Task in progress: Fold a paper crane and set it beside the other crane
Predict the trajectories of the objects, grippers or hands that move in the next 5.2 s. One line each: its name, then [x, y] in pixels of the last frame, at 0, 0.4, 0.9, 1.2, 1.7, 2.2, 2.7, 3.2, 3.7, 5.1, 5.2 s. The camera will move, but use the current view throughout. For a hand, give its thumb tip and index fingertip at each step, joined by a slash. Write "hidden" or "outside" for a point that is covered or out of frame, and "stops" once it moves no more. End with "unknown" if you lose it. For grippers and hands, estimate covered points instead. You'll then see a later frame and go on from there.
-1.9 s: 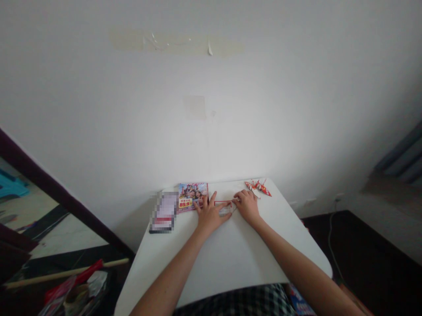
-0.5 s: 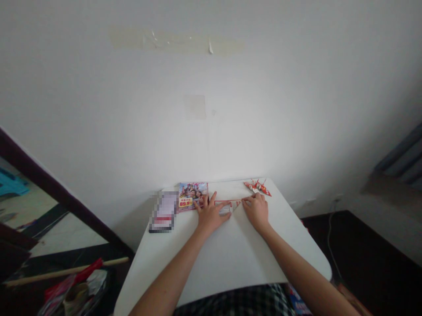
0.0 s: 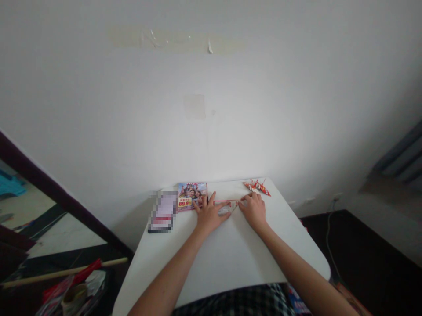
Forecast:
right hand: [241, 202]/[242, 201] [239, 201]/[239, 201] [238, 205]/[239, 201] [236, 208]/[238, 201] [234, 213]/[238, 200] [237, 206]/[237, 202] [236, 208]/[239, 201] [235, 212]/[237, 202] [237, 210]/[234, 209] [243, 198]/[241, 197] [243, 198]/[241, 198]

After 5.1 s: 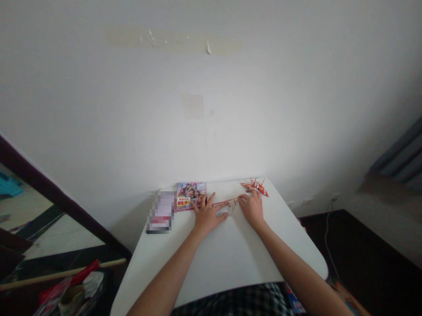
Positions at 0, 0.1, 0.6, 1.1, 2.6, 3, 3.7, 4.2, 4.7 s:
left hand: [227, 214]/[226, 203] [227, 215]/[226, 204] [227, 215]/[227, 204] [228, 215]/[227, 204] [226, 221]/[221, 204] [224, 216]/[221, 206] [218, 205]/[214, 192] [219, 211]/[218, 201] [220, 210]/[218, 204]
right hand: [241, 198]/[239, 197] [242, 198]/[240, 198] [241, 199]/[241, 199] [238, 202]/[239, 200] [236, 210]/[234, 202] [237, 209]/[233, 203] [239, 202]/[236, 201] [238, 205]/[234, 199] [237, 206]/[234, 206]

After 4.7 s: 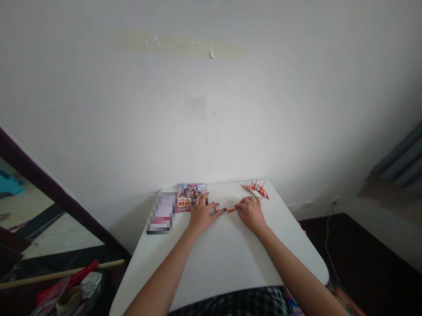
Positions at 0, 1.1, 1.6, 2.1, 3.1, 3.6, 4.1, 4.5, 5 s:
right hand: [237, 208]/[234, 208] [231, 214]/[228, 209] [237, 209]/[230, 206] [231, 217]/[229, 208] [235, 208]/[232, 206] [231, 203]/[233, 204] stops

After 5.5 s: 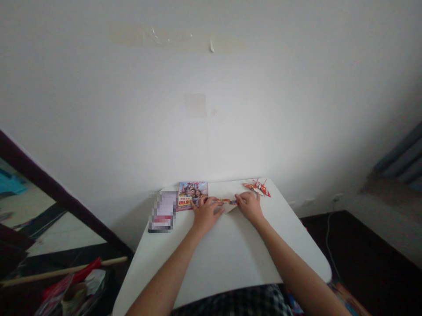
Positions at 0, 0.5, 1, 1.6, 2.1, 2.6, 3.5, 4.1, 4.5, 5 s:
right hand: [237, 196]/[237, 204] [236, 210]/[225, 207] [227, 213]/[221, 203] [235, 214]/[228, 206] [238, 208]/[232, 206] [233, 200]/[232, 201] [230, 198]/[230, 199] stops

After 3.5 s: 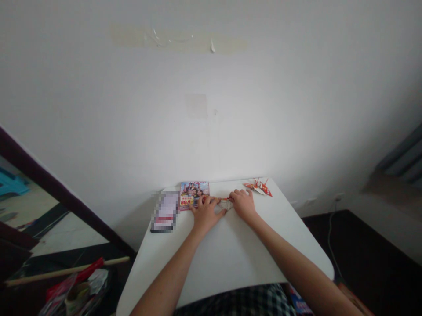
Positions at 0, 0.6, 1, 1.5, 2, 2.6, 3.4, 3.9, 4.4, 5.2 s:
right hand: [231, 198]/[231, 199] [231, 197]/[231, 199] [232, 197]/[232, 199] [232, 197]/[232, 198] [231, 196]/[231, 197] [232, 196]/[232, 197] [239, 202]/[236, 202] [238, 203]/[236, 201] [242, 200]/[240, 198] [240, 199]/[241, 199]

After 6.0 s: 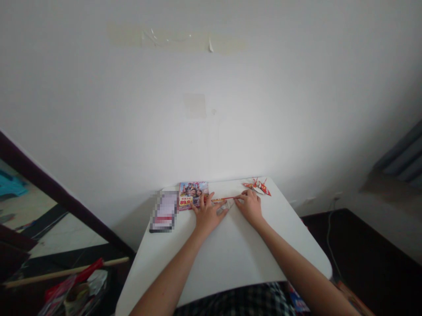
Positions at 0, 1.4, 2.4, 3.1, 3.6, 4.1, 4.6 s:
right hand: [237, 200]/[236, 199] [232, 207]/[232, 200] [230, 206]/[233, 200] [230, 211]/[233, 199] [232, 205]/[235, 198] [230, 212]/[234, 197] [233, 207]/[234, 201]

